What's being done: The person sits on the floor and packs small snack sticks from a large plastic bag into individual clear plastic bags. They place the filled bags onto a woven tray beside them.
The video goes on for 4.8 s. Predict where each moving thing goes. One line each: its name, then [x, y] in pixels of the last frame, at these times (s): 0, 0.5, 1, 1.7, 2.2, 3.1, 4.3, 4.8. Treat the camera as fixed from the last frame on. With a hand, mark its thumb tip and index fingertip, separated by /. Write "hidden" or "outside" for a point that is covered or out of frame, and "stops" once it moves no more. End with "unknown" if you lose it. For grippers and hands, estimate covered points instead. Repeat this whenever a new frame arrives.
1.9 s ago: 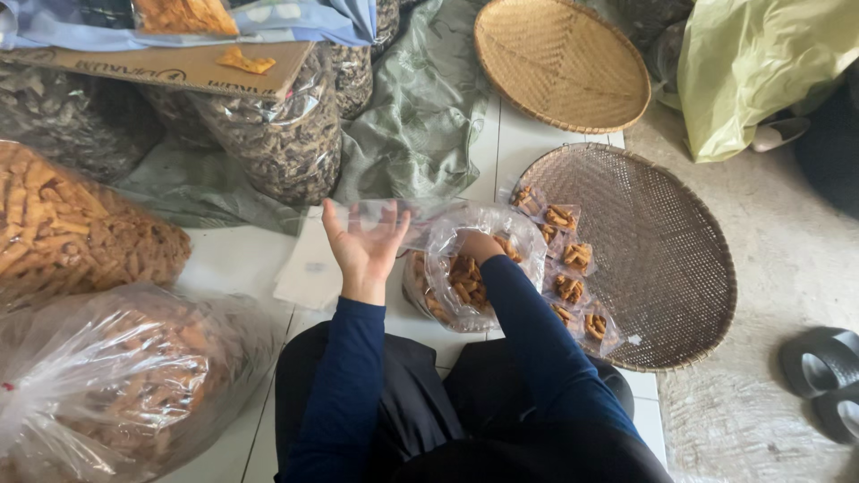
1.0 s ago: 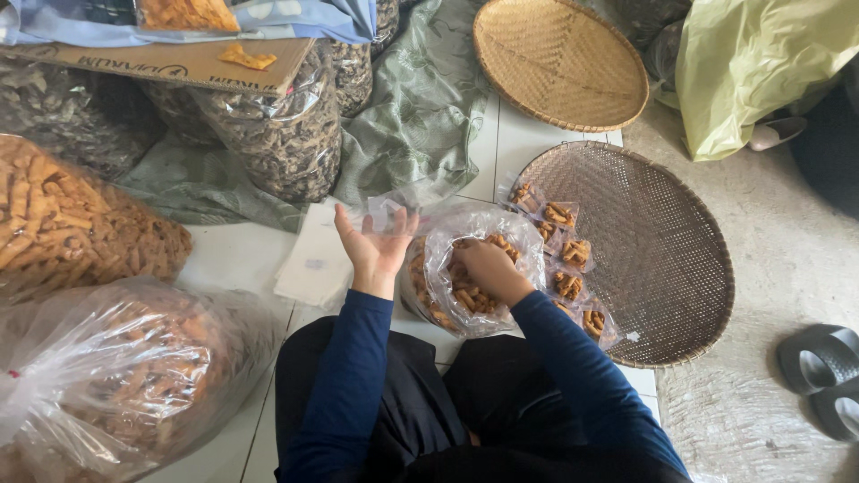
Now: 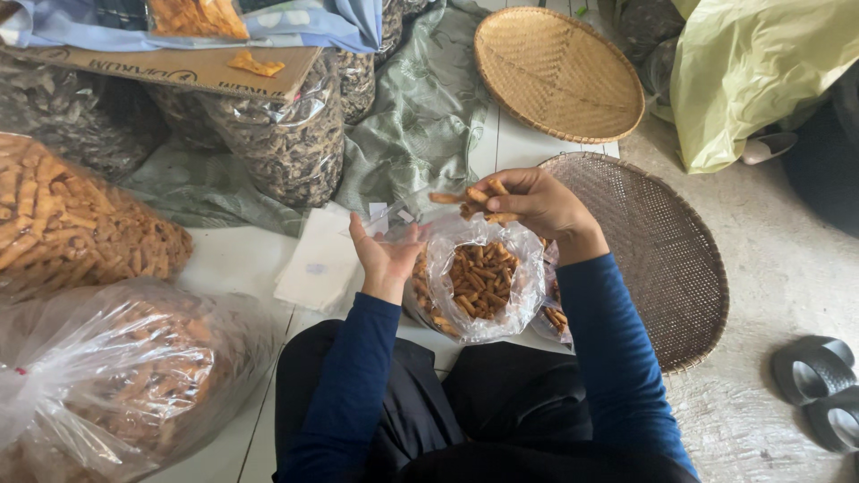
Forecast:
small clear plastic snack bag: [407, 217] [409, 218] [408, 223] [409, 223] [410, 224] [407, 221] [400, 233] [414, 235]
handful of orange snack sticks: [481, 201] [485, 201] [487, 201] [492, 202] [483, 195] [400, 228] hidden hidden
left hand: [352, 216]/[382, 230] [352, 215]/[388, 224] [353, 217]/[394, 225] [355, 216]/[394, 219] [355, 216]/[398, 216] [342, 218]/[389, 211] [360, 218]/[376, 213] [372, 226]/[393, 222]
right hand: [489, 206]/[474, 193] [488, 204]/[472, 188] [488, 204]/[471, 187] [478, 205]/[462, 187] [473, 201]/[457, 181] [471, 201]/[469, 173] [477, 271]/[472, 265] [479, 238]/[470, 219]

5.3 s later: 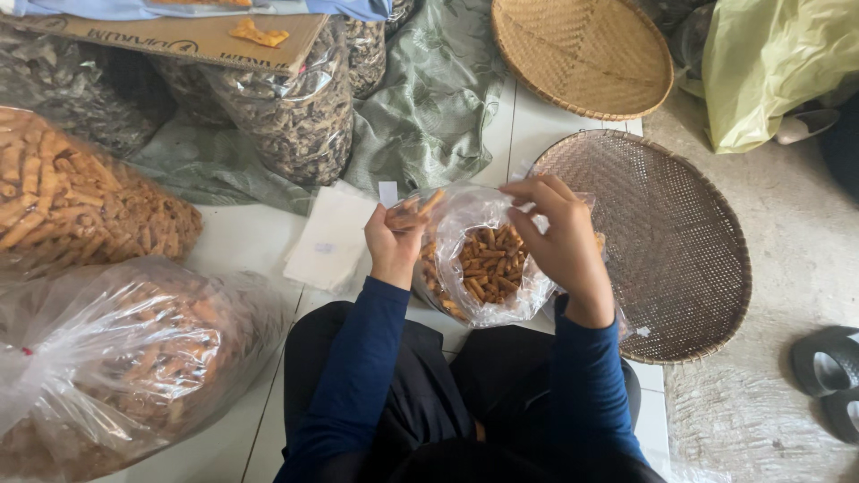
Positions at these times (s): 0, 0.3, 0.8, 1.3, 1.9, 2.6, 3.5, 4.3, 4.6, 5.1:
right hand: [513, 216]/[506, 198] [486, 249]/[472, 232] [486, 247]/[474, 242] [482, 250]/[461, 242] [482, 257]/[465, 251] [493, 218]/[492, 201] [477, 231]/[461, 193] [476, 227]/[468, 175] [492, 227]/[495, 197] [466, 266]/[466, 262]

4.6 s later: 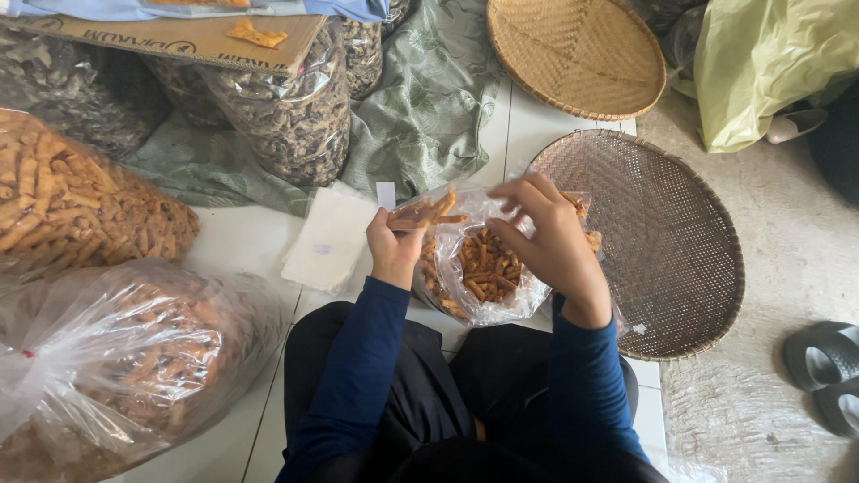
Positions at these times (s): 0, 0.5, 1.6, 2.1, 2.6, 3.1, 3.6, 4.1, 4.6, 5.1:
left hand: [380, 206]/[400, 198] [377, 201]/[405, 190] [378, 205]/[404, 193] [377, 201]/[400, 191] [379, 205]/[406, 193] [384, 206]/[406, 194] [384, 206]/[402, 202] [379, 205]/[399, 195] [378, 204]/[400, 192] [361, 207]/[394, 177]
right hand: [491, 226]/[493, 197] [464, 266]/[464, 262] [483, 256]/[478, 252] [494, 227]/[494, 220] [471, 284]/[466, 281] [500, 214]/[508, 200] [476, 212]/[485, 192] [502, 234]/[503, 230] [481, 262]/[478, 256] [473, 277]/[469, 267]

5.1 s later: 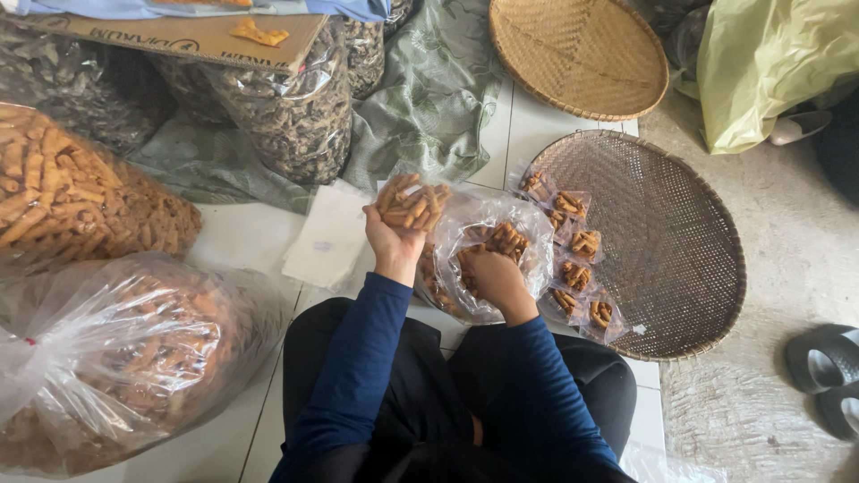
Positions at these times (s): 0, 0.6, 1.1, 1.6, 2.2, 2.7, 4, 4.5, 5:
small clear plastic snack bag: [412, 204] [404, 190] [486, 212] [642, 257] [599, 285] hidden [610, 282] stops
large open plastic bag of snack sticks: [483, 256] [483, 256] [483, 256] [483, 256] [475, 237] [472, 224] [482, 220] [473, 256] [483, 244]
left hand: [362, 205]/[395, 176] [388, 186]/[398, 176] [476, 213]/[493, 195] [501, 338]/[504, 328] [442, 273]/[453, 266] [377, 180]/[343, 172] [438, 245]/[461, 232] [493, 309]/[492, 298] [397, 270]/[367, 265]
right hand: [473, 276]/[469, 266] [503, 239]/[509, 233] [506, 260]/[510, 218] [625, 263]/[638, 245] [569, 254]/[579, 262] [592, 259]/[605, 250] [468, 266]/[461, 260] [538, 271]/[528, 264] [483, 304]/[474, 303]

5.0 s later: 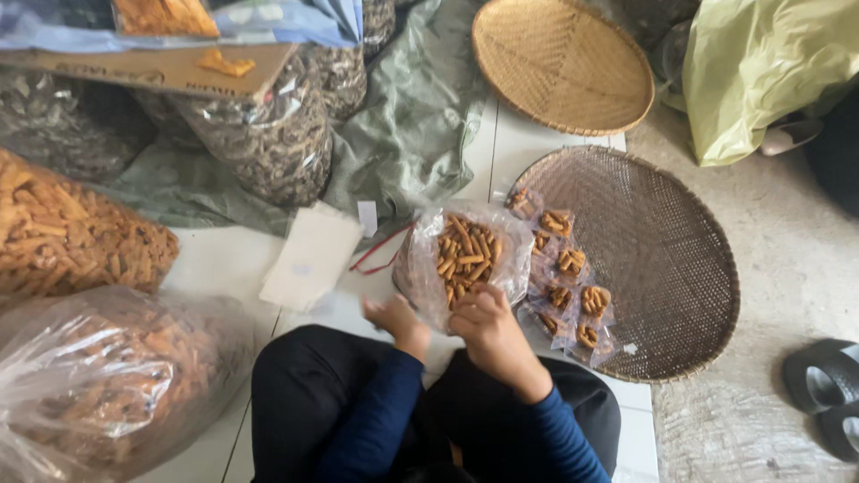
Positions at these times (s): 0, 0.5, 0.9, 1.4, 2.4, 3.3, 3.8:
large open plastic bag of snack sticks: [463, 266] [461, 272] [461, 272] [461, 272] [458, 272] [451, 283] [442, 274]
small clear plastic snack bag: hidden hidden [321, 249] [360, 185] hidden hidden hidden
left hand: [383, 289]/[353, 284] [328, 253]/[272, 221] [279, 238]/[280, 242] [352, 171]/[339, 173] [356, 200]/[316, 170] [420, 207]/[426, 186] [412, 266]/[386, 292]
right hand: [465, 327]/[456, 326] [492, 321]/[498, 282] [474, 313]/[478, 285] [466, 312]/[465, 286] [459, 323]/[445, 287] [491, 222]/[480, 208] [475, 265]/[516, 258]

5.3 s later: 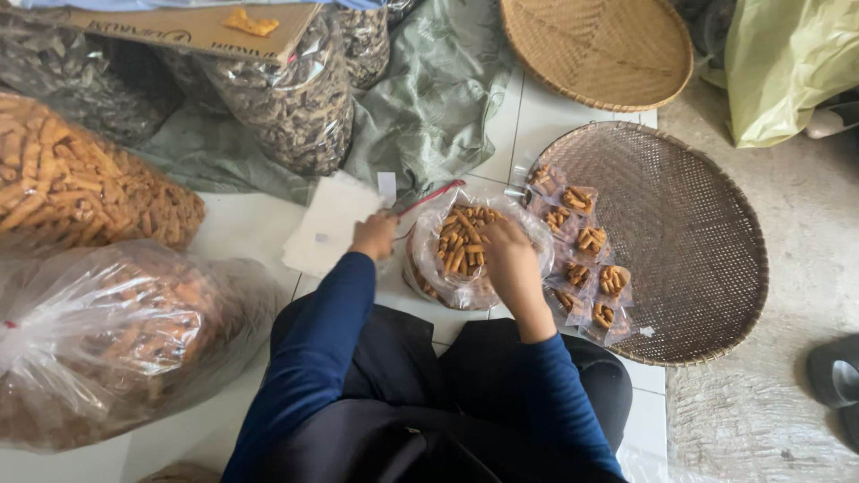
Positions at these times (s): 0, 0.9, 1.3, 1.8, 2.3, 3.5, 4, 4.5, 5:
small clear plastic snack bag: hidden [376, 172] [404, 162] [472, 204] [479, 206] [577, 244] [489, 271] [363, 192] [418, 213]
red string tie: [424, 200] [410, 217] stops
left hand: [392, 247]/[400, 218] [364, 153]/[347, 167] [364, 154]/[386, 165] [468, 210]/[452, 189] [472, 214]/[448, 184] [529, 300]/[540, 232] [468, 246]/[464, 176] [313, 165]/[318, 161] [366, 181]/[385, 180]
right hand: [488, 247]/[485, 231] [470, 283]/[471, 282] [464, 266]/[471, 252] [477, 260]/[472, 227] [491, 261]/[483, 221] [548, 246]/[567, 216] [454, 276]/[462, 231] [475, 259]/[473, 226] [472, 262]/[467, 240]

